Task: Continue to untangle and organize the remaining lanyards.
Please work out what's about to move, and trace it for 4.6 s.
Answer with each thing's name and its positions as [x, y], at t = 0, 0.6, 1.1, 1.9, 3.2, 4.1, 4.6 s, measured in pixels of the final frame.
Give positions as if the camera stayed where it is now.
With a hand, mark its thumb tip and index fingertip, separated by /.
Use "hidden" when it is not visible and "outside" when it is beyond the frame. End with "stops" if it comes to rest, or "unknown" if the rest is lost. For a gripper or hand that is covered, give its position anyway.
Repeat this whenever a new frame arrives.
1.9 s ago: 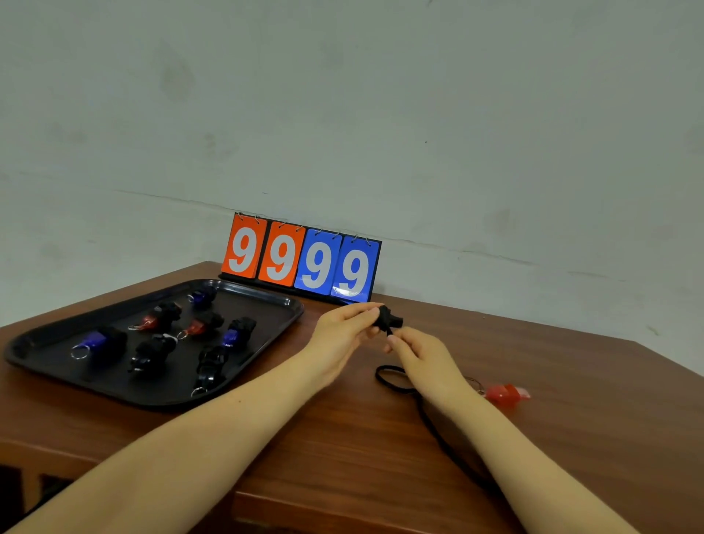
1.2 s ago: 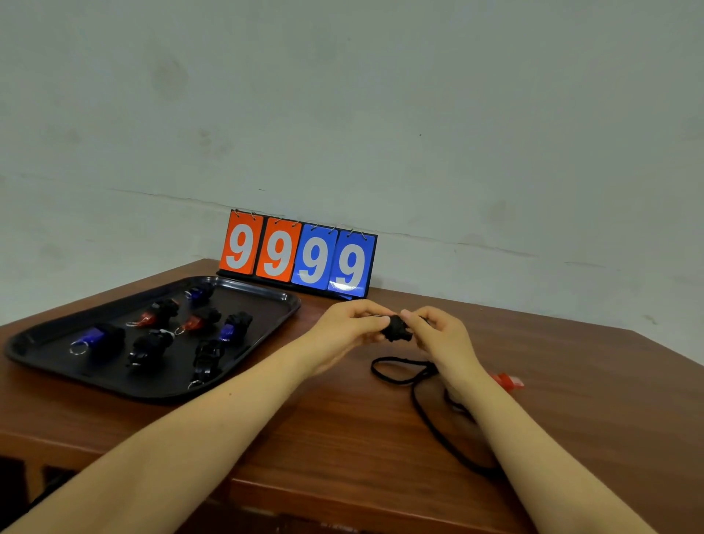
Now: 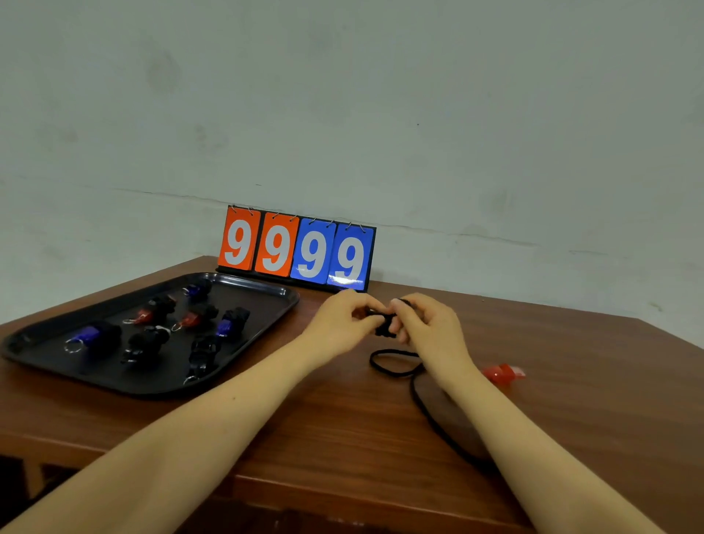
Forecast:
black whistle with black lanyard: [384, 324] [381, 289] [375, 305] [377, 306] [386, 308] [374, 321] [364, 306]
left hand: [384, 313]/[392, 305] [369, 285]/[377, 280] [371, 292]/[375, 285] [369, 296]/[378, 292] [386, 299]/[387, 315] [383, 299]/[382, 335] [376, 286]/[375, 316]
right hand: [398, 300]/[388, 310] [393, 307]/[383, 320] [386, 314]/[385, 321] [389, 304]/[389, 306] [389, 303]/[380, 308] [397, 311]/[401, 312] [396, 299]/[394, 309]

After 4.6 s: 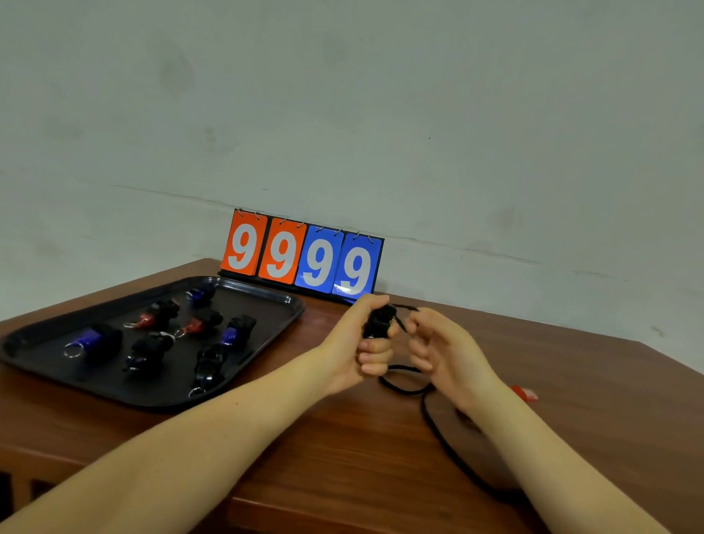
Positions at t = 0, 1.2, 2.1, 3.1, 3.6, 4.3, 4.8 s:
black whistle with black lanyard: [380, 322] [393, 321] [400, 327] [390, 324] [386, 321] [385, 323] [381, 313]
left hand: [392, 301]/[391, 333] [392, 311]/[400, 332] [394, 305]/[400, 326] [399, 308]/[396, 335] [386, 307]/[398, 330] [384, 307]/[402, 319] [385, 296]/[397, 318]
right hand: [412, 315]/[411, 325] [405, 322]/[402, 320] [417, 314]/[409, 313] [406, 317]/[398, 324] [404, 313]/[395, 320] [402, 324]/[398, 322] [400, 318]/[399, 332]

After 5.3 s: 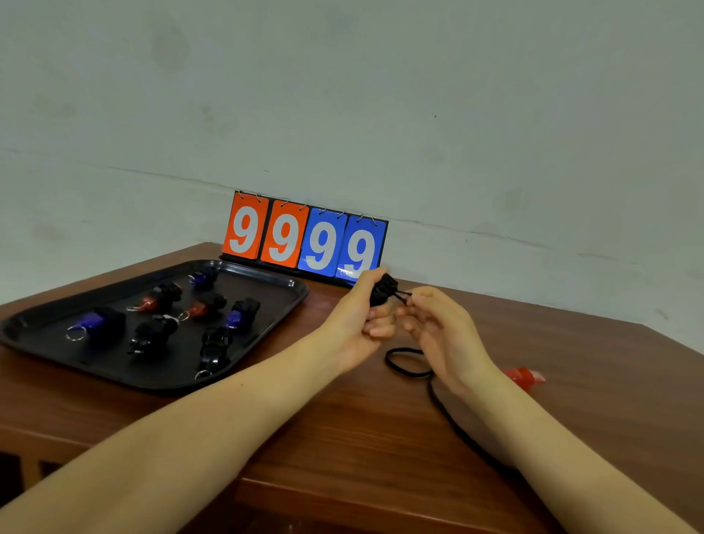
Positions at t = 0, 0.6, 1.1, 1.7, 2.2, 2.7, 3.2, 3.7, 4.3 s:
black whistle with black lanyard: [382, 290] [388, 292] [398, 295] [406, 307] [404, 307] [393, 320] [397, 320] [400, 321] [405, 311]
left hand: [387, 270]/[393, 294] [394, 274]/[407, 279] [399, 277]/[417, 290] [409, 291]/[416, 297] [401, 287]/[411, 306] [402, 290]/[414, 311] [402, 305]/[406, 312] [405, 304]/[401, 310] [409, 301]/[414, 305]
right hand: [410, 295]/[404, 304] [406, 304]/[413, 304] [419, 291]/[421, 296] [420, 300]/[410, 299] [418, 300]/[410, 296] [410, 312]/[402, 292] [409, 308]/[398, 309] [411, 311]/[400, 316] [421, 299]/[411, 297]

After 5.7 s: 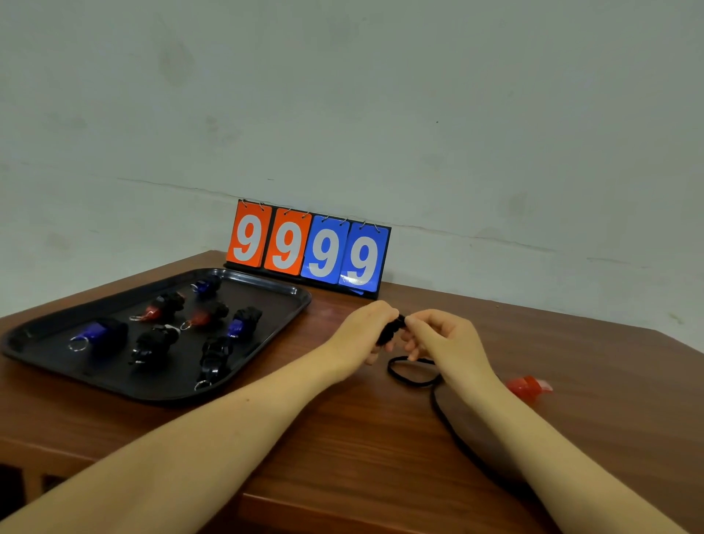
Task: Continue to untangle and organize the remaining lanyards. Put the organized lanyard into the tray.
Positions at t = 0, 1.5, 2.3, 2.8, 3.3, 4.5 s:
black whistle with black lanyard: [391, 329] [313, 260] [240, 291] stops
red whistle with black lanyard: [526, 388] [526, 388] [526, 388] [526, 388] [526, 388] [392, 301]
left hand: [393, 311]/[396, 331] [267, 245]/[275, 250] [78, 297]/[108, 301] [244, 287]/[259, 293] [505, 360]/[507, 357] [399, 295]/[393, 290]
right hand: [407, 319]/[398, 325] [313, 254]/[319, 255] [240, 281]/[254, 291] [351, 287]/[346, 290] [571, 429]/[568, 434] [447, 316]/[450, 329]

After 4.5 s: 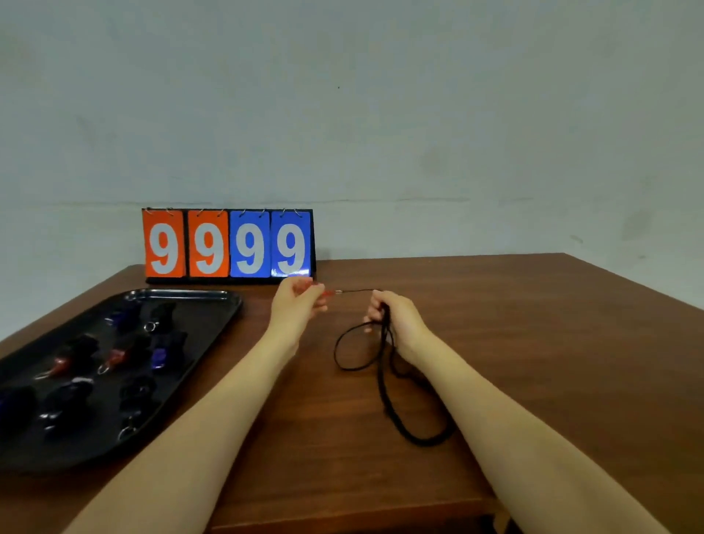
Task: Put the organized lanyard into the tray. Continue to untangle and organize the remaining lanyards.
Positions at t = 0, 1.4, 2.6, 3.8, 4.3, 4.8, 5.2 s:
red whistle with black lanyard: [317, 292] [326, 296] [343, 299] [379, 290] [334, 289] [363, 298] [349, 269]
left hand: [322, 285]/[316, 279] [322, 292]/[328, 283] [344, 294]/[346, 288] [364, 289]/[370, 283] [329, 280]/[335, 275] [351, 296]/[357, 290] [339, 274]/[342, 265]
right hand: [371, 294]/[372, 308] [337, 302]/[339, 321] [368, 277]/[366, 300] [372, 280]/[372, 298] [348, 295]/[342, 318] [369, 279]/[362, 292] [361, 287]/[358, 299]

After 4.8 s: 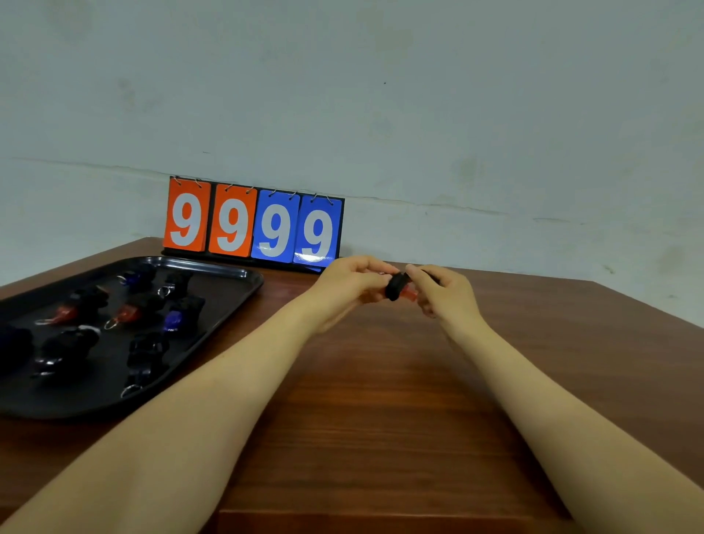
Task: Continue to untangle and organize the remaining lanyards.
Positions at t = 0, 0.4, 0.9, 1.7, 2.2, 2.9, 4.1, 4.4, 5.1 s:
red whistle with black lanyard: [399, 286] [387, 254] [382, 268] [384, 275] [388, 272] [393, 284] [375, 268] [379, 273] [391, 280]
left hand: [390, 280]/[397, 275] [380, 255]/[383, 246] [372, 257]/[380, 250] [375, 266]/[392, 274] [388, 260]/[388, 267] [405, 263]/[405, 284] [376, 256]/[385, 269] [374, 263]/[385, 277] [399, 260]/[396, 274]
right hand: [409, 266]/[401, 278] [400, 274]/[395, 287] [394, 276]/[391, 283] [401, 267]/[397, 275] [399, 268]/[389, 272] [409, 265]/[404, 275] [406, 259]/[406, 267] [402, 268]/[395, 270] [399, 265]/[384, 272]

